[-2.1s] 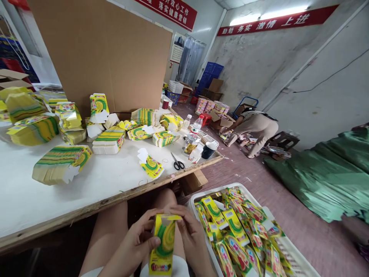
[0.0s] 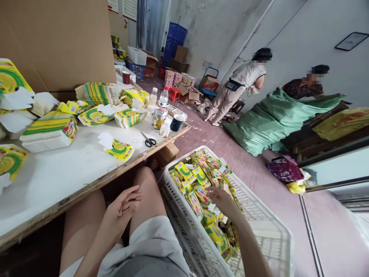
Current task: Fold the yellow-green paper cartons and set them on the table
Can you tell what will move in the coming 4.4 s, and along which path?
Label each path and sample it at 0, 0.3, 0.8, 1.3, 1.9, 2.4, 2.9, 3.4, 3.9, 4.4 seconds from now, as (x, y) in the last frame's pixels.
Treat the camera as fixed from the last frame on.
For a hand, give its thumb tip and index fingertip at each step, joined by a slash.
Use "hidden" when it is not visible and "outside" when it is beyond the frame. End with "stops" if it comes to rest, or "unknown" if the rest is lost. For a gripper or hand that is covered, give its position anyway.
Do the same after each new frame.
yellow-green paper carton: (120, 149) (120, 149) (120, 151) (123, 147) (122, 149) (111, 196) (120, 195) (117, 209) (118, 207) (126, 201)
left hand: (138, 199)/(138, 187) (133, 200)/(134, 189) (122, 200)/(124, 190) (112, 196)/(114, 186) (106, 194)/(108, 185) (95, 194)/(109, 182) (109, 194)/(113, 186) (114, 201)/(122, 196) (113, 197)/(124, 193) (118, 201)/(113, 183)
right hand: (207, 191)/(205, 190) (156, 162)/(153, 161) (122, 150)/(127, 149) (130, 147)/(132, 146) (128, 149)/(130, 149) (118, 190)/(120, 190) (114, 195)/(115, 190) (126, 197)/(122, 196) (126, 194)/(129, 185) (133, 193)/(134, 181)

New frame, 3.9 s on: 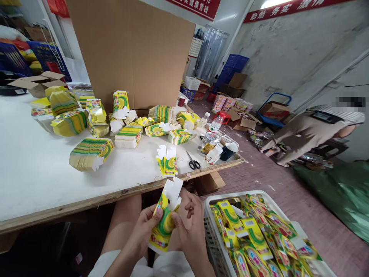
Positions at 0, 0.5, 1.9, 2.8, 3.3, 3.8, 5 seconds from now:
yellow-green paper carton: (164, 222) (172, 219) (175, 230) hidden hidden hidden hidden
yellow-green paper carton: (170, 164) (170, 164) (170, 164) (170, 164) (169, 163) (158, 199) (168, 216)
left hand: (166, 210)/(171, 210) (168, 216)/(165, 195) (176, 227)/(175, 206) (181, 224)/(179, 204) (167, 218)/(166, 204) (150, 197)/(156, 189) (165, 214)/(161, 191)
right hand: (174, 212)/(176, 204) (180, 214)/(181, 201) (179, 218)/(179, 206) (251, 246)/(246, 243) (168, 163)/(175, 161) (168, 186)/(169, 187) (177, 208)/(176, 194)

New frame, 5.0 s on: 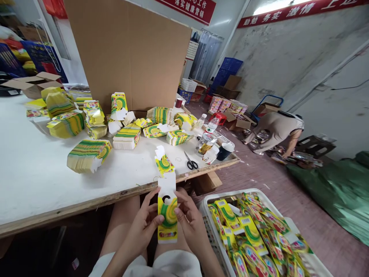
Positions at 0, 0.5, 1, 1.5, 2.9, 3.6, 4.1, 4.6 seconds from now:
yellow-green paper carton: (167, 215) (177, 232) (175, 226) (187, 232) hidden hidden hidden hidden
yellow-green paper carton: (164, 163) (164, 163) (164, 163) (164, 163) hidden (159, 218) (166, 221) (176, 221)
left hand: (164, 213)/(160, 191) (174, 224)/(173, 203) (173, 222)/(175, 202) (181, 226)/(178, 206) (156, 197)/(155, 187) (156, 201)/(164, 204) (167, 206)/(170, 205) (170, 215)/(167, 196)
right hand: (176, 208)/(174, 194) (187, 207)/(180, 204) (177, 217)/(176, 202) (187, 215)/(181, 206) unknown

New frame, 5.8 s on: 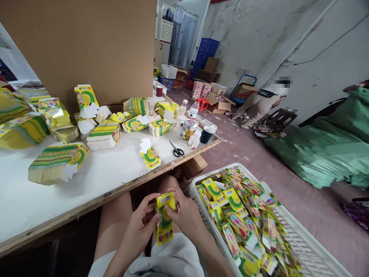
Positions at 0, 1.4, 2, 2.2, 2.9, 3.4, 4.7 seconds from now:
yellow-green paper carton: (165, 219) (224, 225) hidden hidden hidden hidden hidden
yellow-green paper carton: (151, 157) (151, 157) (148, 157) (148, 156) (152, 168) (144, 205) (156, 216)
left hand: (161, 212)/(160, 196) (176, 217)/(171, 193) (153, 209)/(152, 196) (153, 205)/(152, 194) (138, 194)/(140, 185) (140, 203)/(148, 192) (156, 211)/(153, 199)
right hand: (169, 206)/(167, 191) (213, 204)/(217, 209) (152, 160)/(158, 157) (154, 159)/(158, 156) (160, 169)/(161, 170) (154, 200)/(156, 197) (164, 200)/(160, 191)

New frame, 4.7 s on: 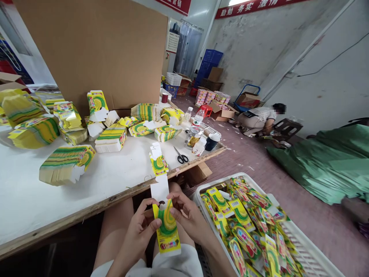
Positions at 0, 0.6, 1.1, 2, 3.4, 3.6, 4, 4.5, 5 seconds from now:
yellow-green paper carton: (159, 163) (159, 163) (159, 163) (159, 163) (163, 178) (160, 213) (158, 217) (159, 219) (158, 234)
left hand: (163, 219)/(159, 206) (165, 216)/(164, 199) (166, 215)/(164, 199) (169, 216)/(166, 197) (143, 201)/(145, 190) (150, 206)/(155, 194) (152, 208)/(157, 197) (154, 209)/(159, 199) (157, 212)/(164, 208)
right hand: (171, 207)/(167, 199) (173, 208)/(169, 197) (172, 211)/(168, 194) (183, 184)/(182, 182) (166, 168)/(167, 171) (164, 196)/(165, 201) (159, 210)/(161, 205) (161, 213)/(164, 206) (164, 209)/(165, 208)

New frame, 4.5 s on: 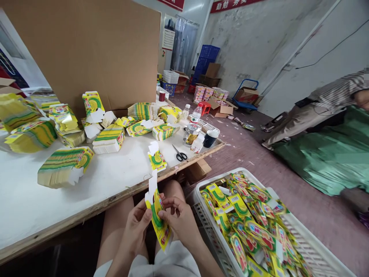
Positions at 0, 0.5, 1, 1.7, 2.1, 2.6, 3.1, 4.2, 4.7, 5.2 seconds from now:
yellow-green paper carton: (158, 217) (157, 231) (156, 231) (154, 230) (154, 228) (159, 213) (167, 233) (171, 224) (234, 198) hidden
left hand: (152, 207)/(157, 197) (155, 210)/(163, 206) (157, 212)/(161, 209) (155, 210)/(158, 209) (158, 213)/(162, 203) (161, 206)/(157, 194) (165, 222)/(164, 208) (171, 220)/(170, 200) (172, 214)/(167, 194) (165, 208)/(163, 197)
right hand: (160, 211)/(162, 204) (163, 207)/(164, 206) (159, 208)/(166, 211) (161, 215)/(163, 209) (162, 216)/(164, 213) (164, 208)/(164, 217) (173, 209)/(172, 216) (176, 215)/(174, 198) (237, 189)/(231, 184) unknown

